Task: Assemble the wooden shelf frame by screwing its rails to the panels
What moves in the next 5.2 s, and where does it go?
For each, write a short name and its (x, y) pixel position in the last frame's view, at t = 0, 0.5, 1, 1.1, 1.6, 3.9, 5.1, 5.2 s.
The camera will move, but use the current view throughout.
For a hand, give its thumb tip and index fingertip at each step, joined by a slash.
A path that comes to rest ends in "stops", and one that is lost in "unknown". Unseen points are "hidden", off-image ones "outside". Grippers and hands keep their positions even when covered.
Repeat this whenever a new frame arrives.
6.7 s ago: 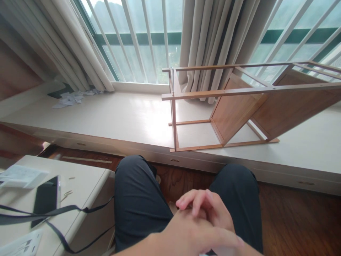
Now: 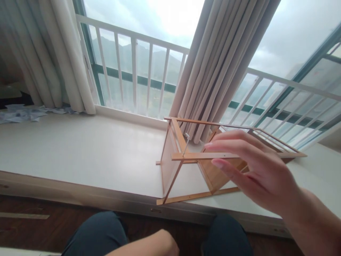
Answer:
right hand: (221, 164)/(207, 151) (192, 142)/(185, 140) (190, 140)/(185, 140) (189, 140)/(187, 140) (192, 141)/(192, 143) (183, 141)/(195, 145) (200, 143)/(190, 150) (198, 145)/(188, 151)

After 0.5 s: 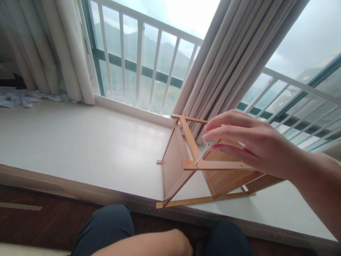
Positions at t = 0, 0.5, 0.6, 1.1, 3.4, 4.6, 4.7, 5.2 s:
silver L-shaped hex key: (204, 151) (203, 152) (202, 151) (203, 153) (204, 157) (207, 159) (206, 160) (201, 161)
right hand: (216, 150)/(206, 146) (212, 147)/(206, 146) (211, 147)/(208, 147) (213, 148)/(214, 150) (203, 148)/(215, 153) (225, 152)/(211, 160) (223, 155)/(210, 162) (221, 156)/(206, 163)

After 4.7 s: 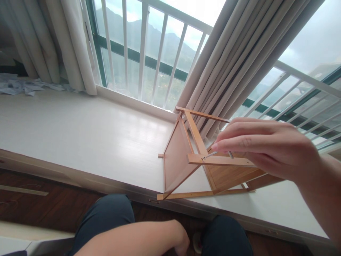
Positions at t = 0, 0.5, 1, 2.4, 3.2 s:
silver L-shaped hex key: (215, 153) (210, 154) (207, 154) (210, 149) (212, 151)
right hand: (233, 149)/(219, 155) (231, 149)/(214, 157) (223, 147)/(211, 156) (228, 153)/(203, 140) (223, 153)/(207, 151)

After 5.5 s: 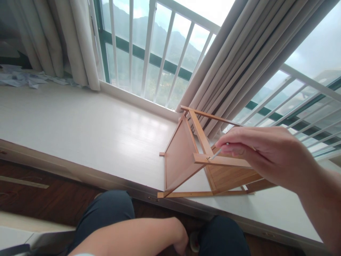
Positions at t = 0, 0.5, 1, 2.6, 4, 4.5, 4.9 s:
left hand: outside/(190, 255) outside outside/(180, 253) outside/(188, 252) outside stops
right hand: (227, 148)/(224, 152) (239, 149)/(226, 155) (242, 151)/(223, 159) (222, 150)/(239, 158) (232, 155)/(223, 140) (229, 153)/(222, 140) (227, 153)/(226, 144)

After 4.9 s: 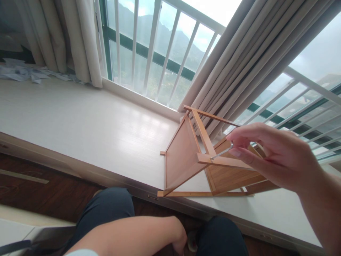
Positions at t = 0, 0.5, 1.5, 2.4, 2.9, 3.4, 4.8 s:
silver L-shaped hex key: (224, 151) (221, 152) (223, 154) (218, 153) (218, 153) (218, 152) (216, 155)
left hand: outside/(179, 255) outside/(178, 254) outside/(180, 254) outside/(186, 250) outside/(179, 252) outside/(183, 254) outside/(179, 255)
right hand: (231, 154)/(230, 144) (230, 153)/(230, 152) (234, 151)/(232, 155) (234, 146)/(225, 154) (229, 150)/(222, 152) (226, 149)/(220, 152) (221, 151)/(223, 157)

